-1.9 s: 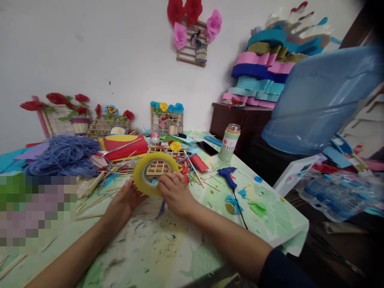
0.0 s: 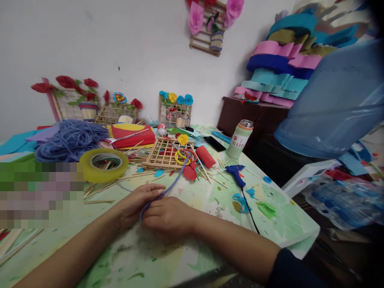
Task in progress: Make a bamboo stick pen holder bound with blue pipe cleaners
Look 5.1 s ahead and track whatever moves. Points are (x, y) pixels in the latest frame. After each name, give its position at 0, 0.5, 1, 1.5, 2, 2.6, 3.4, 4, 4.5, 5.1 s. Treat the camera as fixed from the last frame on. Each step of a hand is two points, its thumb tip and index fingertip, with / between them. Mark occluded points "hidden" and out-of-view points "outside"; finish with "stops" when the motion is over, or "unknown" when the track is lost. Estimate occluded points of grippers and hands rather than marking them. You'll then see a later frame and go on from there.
blue fuzzy yarn strand: (163, 194) (172, 194) (184, 201) (206, 203) (146, 154) (183, 143) (170, 198) (161, 194) (168, 190) (169, 190)
left hand: (165, 191)/(166, 187) (171, 198)/(171, 193) (167, 240)/(166, 236) (210, 255)/(207, 260) (167, 125)/(167, 130) (157, 132)/(153, 140) (183, 139)/(184, 149) (175, 146)/(172, 155) (174, 134)/(176, 141) (175, 130)/(176, 137)
right hand: (149, 232)/(149, 229) (179, 168)/(175, 174) (200, 156)/(198, 159) (193, 117)/(192, 115) (176, 113)/(163, 126) (173, 131)/(177, 141) (177, 145)/(177, 155) (182, 125)/(182, 127) (176, 124)/(176, 130) (176, 126)/(176, 130)

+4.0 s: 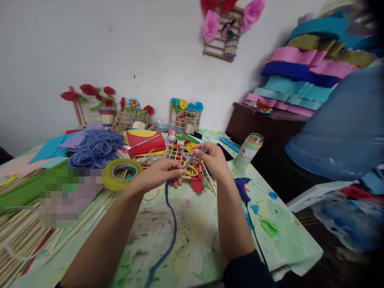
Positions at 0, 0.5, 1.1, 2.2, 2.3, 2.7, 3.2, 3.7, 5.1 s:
blue fuzzy yarn strand: (174, 218) (180, 215) (181, 215) (186, 215) (186, 216) (184, 214) (182, 215) (181, 213) (159, 201)
left hand: (187, 172)/(183, 179) (186, 160)/(187, 166) (187, 158)/(188, 162) (193, 164)/(189, 168) (193, 166)/(190, 170) (186, 157)/(184, 162) (191, 164)/(188, 166) (187, 164)/(185, 166) (175, 160)/(174, 161)
right hand: (193, 150)/(193, 151) (188, 150)/(188, 154) (188, 152)/(188, 156) (189, 148)/(189, 154) (189, 147)/(189, 153) (184, 149)/(184, 155) (193, 145)/(195, 153) (202, 141)/(203, 150) (197, 148)/(199, 155)

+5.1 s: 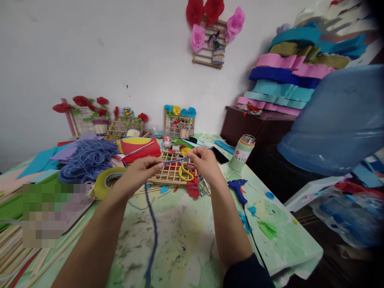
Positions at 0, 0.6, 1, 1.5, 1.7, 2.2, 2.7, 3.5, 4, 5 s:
blue fuzzy yarn strand: (151, 209) (162, 168) (163, 182) (161, 179) stops
left hand: (166, 166)/(166, 167) (161, 163)/(161, 157) (171, 197)/(169, 202) (169, 202)/(169, 200) (169, 203)/(169, 200) (169, 204)/(168, 202) (168, 209)/(168, 203) (169, 210)/(168, 204) (168, 211)/(166, 205) (167, 207)/(166, 208)
right hand: (187, 153)/(190, 160) (170, 189)/(171, 193) (170, 200)/(171, 201) (166, 204)/(168, 207) (167, 202)/(169, 207) (170, 209)/(170, 207) (170, 208)/(172, 204) (169, 209)/(171, 204) (167, 205)/(170, 207) (168, 205)/(170, 210)

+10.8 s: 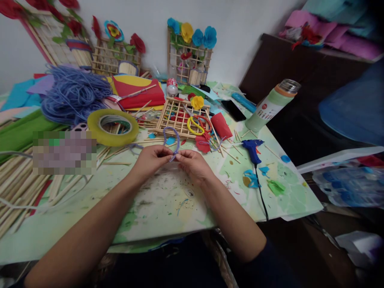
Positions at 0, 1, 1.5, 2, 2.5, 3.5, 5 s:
right hand: (174, 155)/(176, 157) (178, 155)/(178, 155) (178, 156)/(176, 154) (177, 158)/(178, 153) (181, 160)/(180, 153) (178, 155)/(177, 158) (178, 154)/(179, 161)

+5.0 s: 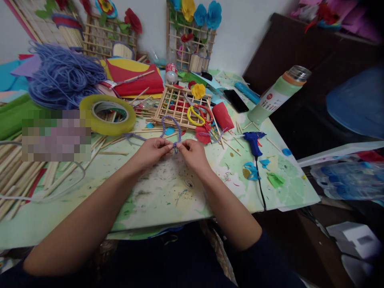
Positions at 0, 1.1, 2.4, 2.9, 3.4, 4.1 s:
right hand: (176, 144)/(178, 151) (178, 138)/(181, 153) (177, 148)/(177, 153) (179, 149)/(178, 154) (178, 149)/(175, 152) (179, 144)/(176, 144)

